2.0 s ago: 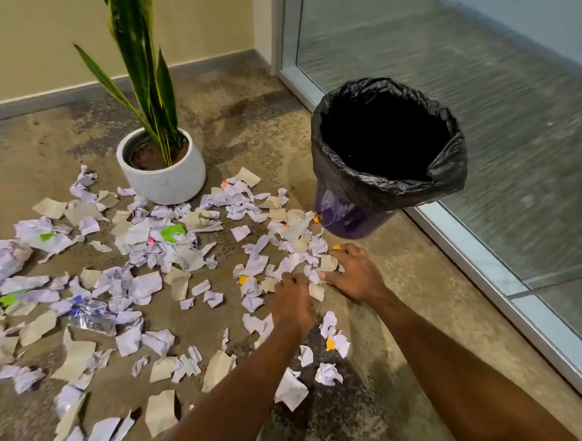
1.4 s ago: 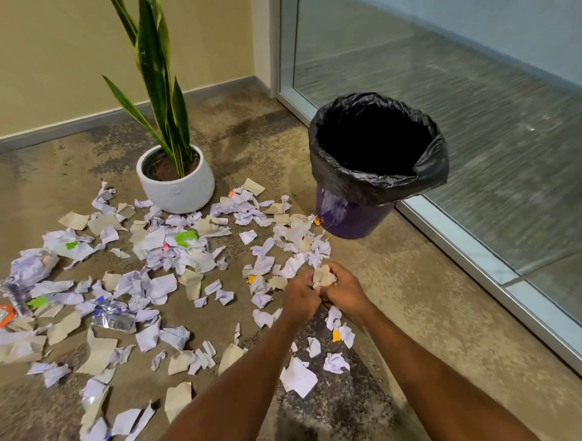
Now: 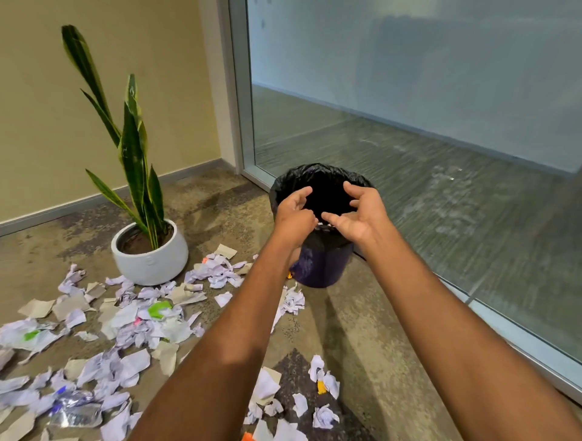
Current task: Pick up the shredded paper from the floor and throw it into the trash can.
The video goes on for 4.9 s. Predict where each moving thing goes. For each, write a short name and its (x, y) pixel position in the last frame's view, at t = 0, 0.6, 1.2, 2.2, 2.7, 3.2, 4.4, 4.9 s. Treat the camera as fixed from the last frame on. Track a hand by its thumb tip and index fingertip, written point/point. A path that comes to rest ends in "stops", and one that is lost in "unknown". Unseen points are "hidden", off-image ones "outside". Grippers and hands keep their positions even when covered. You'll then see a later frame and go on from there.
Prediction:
bunch of crumpled white and yellow scraps: (320, 391) (320, 391) (313, 401) (291, 350) (298, 240) (319, 202) hidden hidden
paper scraps with an orange wrapper: (268, 418) (268, 418) (268, 418) (268, 418) (268, 418) (268, 418) (268, 418) (241, 436)
left hand: (310, 225)/(311, 193) (286, 359)/(292, 328) outside/(289, 382) (285, 367)/(288, 350) (295, 257)/(298, 242) (316, 194)/(323, 189) (261, 318)/(265, 315) outside/(239, 381)
right hand: (337, 188)/(333, 195) (309, 320)/(312, 307) (337, 436)/(313, 364) (295, 374)/(288, 352) (302, 256)/(305, 240) (319, 197)/(310, 194) (274, 320)/(274, 309) outside/(245, 386)

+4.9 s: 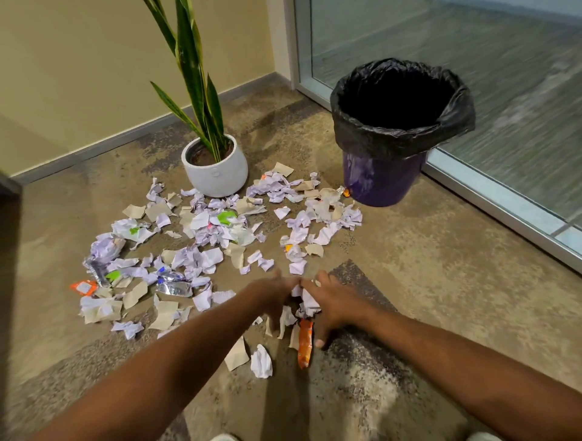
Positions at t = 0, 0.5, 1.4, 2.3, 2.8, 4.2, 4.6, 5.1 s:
paper scraps with an orange wrapper: (302, 314) (293, 318) (334, 229) (410, 92) hidden hidden hidden hidden
bunch of crumpled white paper: (298, 249) (298, 249) (298, 249) (298, 249) (298, 249) (316, 239) (314, 242) (315, 216)
left hand: (270, 335)/(298, 279) (287, 316)/(290, 294) (328, 239)/(319, 222) (384, 101)/(385, 85) (363, 109)/(370, 97) (306, 264)/(299, 247) (316, 257)/(313, 255) (312, 243)/(313, 227)
right hand: (320, 351)/(303, 283) (298, 331)/(299, 295) (318, 240)/(320, 219) (405, 115)/(421, 88) (399, 117)/(398, 106) (334, 249)/(322, 231) (310, 256)/(309, 243) (325, 233)/(312, 215)

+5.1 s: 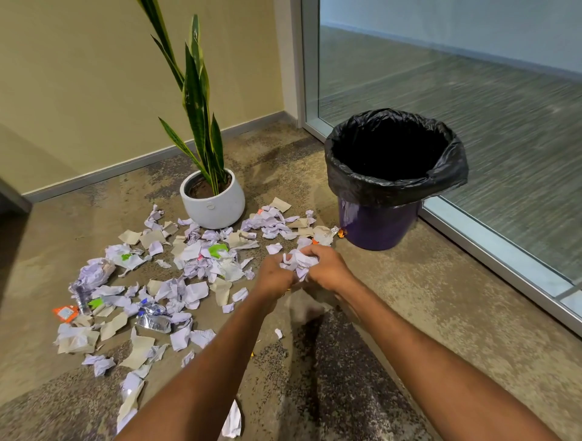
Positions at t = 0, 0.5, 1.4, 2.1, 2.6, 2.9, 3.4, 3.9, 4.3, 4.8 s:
bunch of crumpled white paper: (298, 261) (320, 195) hidden hidden hidden hidden hidden hidden hidden hidden
tiny white and yellow paper scraps: (278, 334) (278, 334) (278, 334) (278, 334) (276, 335) (278, 336) (266, 330) (284, 285) (320, 217) hidden
left hand: (297, 286)/(299, 270) (321, 215)/(323, 197) (359, 145)/(357, 142) (252, 308)/(252, 301) (241, 356)/(255, 343) (248, 347)/(255, 341) (257, 332)/(259, 334) (280, 286)/(285, 281) (292, 236)/(301, 232) (274, 245)/(286, 245)
right hand: (312, 277)/(301, 256) (322, 210)/(317, 186) (385, 154)/(386, 142) (282, 285)/(274, 278) (278, 347)/(277, 343) (278, 337)/(272, 336) (271, 331)/(267, 326) (286, 280)/(284, 275) (324, 210)/(321, 206) (397, 161)/(390, 147)

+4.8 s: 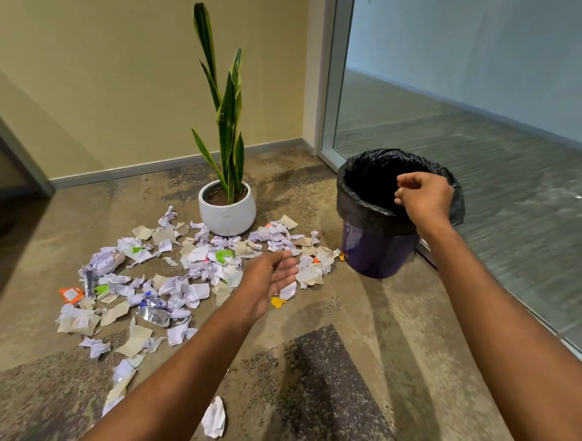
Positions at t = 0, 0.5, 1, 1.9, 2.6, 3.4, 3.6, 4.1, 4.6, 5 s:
bunch of cardboard pieces and white paper: (191, 400) (191, 400) (191, 400) (178, 408) (169, 394) (225, 341) (262, 303) (363, 194) (392, 189) hidden
left hand: (281, 255)/(291, 257) (234, 300)/(239, 297) (146, 378)/(127, 375) (190, 411)/(197, 386) (174, 404)/(181, 385) (234, 351)/(239, 333) (259, 312)/(263, 290) (351, 213)/(355, 194) (386, 174)/(386, 175) (358, 157)/(358, 163)
right hand: (401, 195)/(396, 182) (306, 247)/(300, 242) (230, 367)/(226, 351) outside/(220, 360) (192, 425)/(199, 370) (243, 351)/(239, 320) (269, 313)/(267, 281) (358, 214)/(361, 186) (400, 176)/(401, 174) (399, 170)/(397, 165)

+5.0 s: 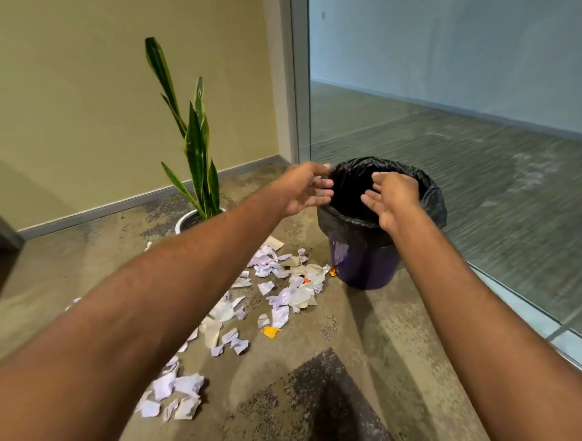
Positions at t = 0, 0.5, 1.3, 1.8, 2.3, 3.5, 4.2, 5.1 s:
handful of white paper scraps: (177, 391) (177, 391) (171, 395) (168, 373) (177, 336) (362, 163) hidden hidden
left hand: (329, 174)/(331, 178) (210, 293)/(212, 291) (144, 411)/(177, 369) (164, 381)/(172, 367) (179, 337)/(182, 334) (361, 161)/(355, 167) (317, 179)/(319, 180) (275, 329)/(284, 298)
right hand: (372, 181)/(370, 176) (260, 268)/(256, 262) (165, 435)/(185, 378) (164, 390)/(172, 373) (181, 340)/(183, 329) (349, 164)/(347, 172) (345, 174)/(346, 176) (301, 311)/(297, 285)

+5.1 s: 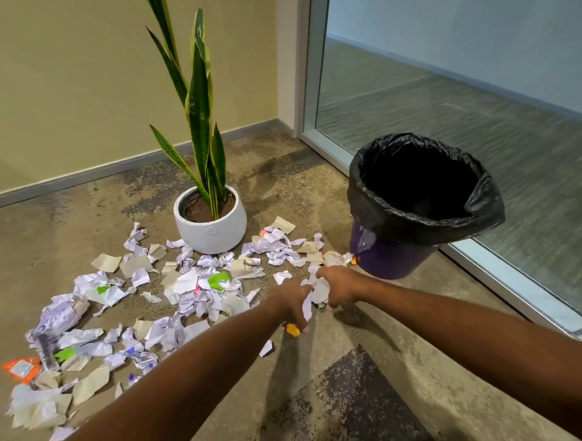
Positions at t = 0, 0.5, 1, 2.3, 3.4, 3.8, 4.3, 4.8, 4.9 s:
bunch of white and beige paper: (315, 291) (310, 290) (312, 286) (409, 164) hidden hidden hidden hidden hidden
left hand: (302, 327)/(307, 291) (294, 302)/(297, 290) (305, 303)/(302, 292) (397, 173)/(398, 150) (312, 237)/(316, 231) (316, 269)/(320, 254) (321, 265)/(324, 252) (323, 268)/(328, 258) (324, 270)/(328, 260)
right hand: (331, 307)/(322, 277) (322, 315)/(316, 282) (316, 307)/(316, 285) (421, 189)/(417, 168) (345, 262)/(340, 260) (347, 289)/(346, 265) (339, 276)/(340, 252) (335, 272)/(336, 258) (336, 273)/(337, 262)

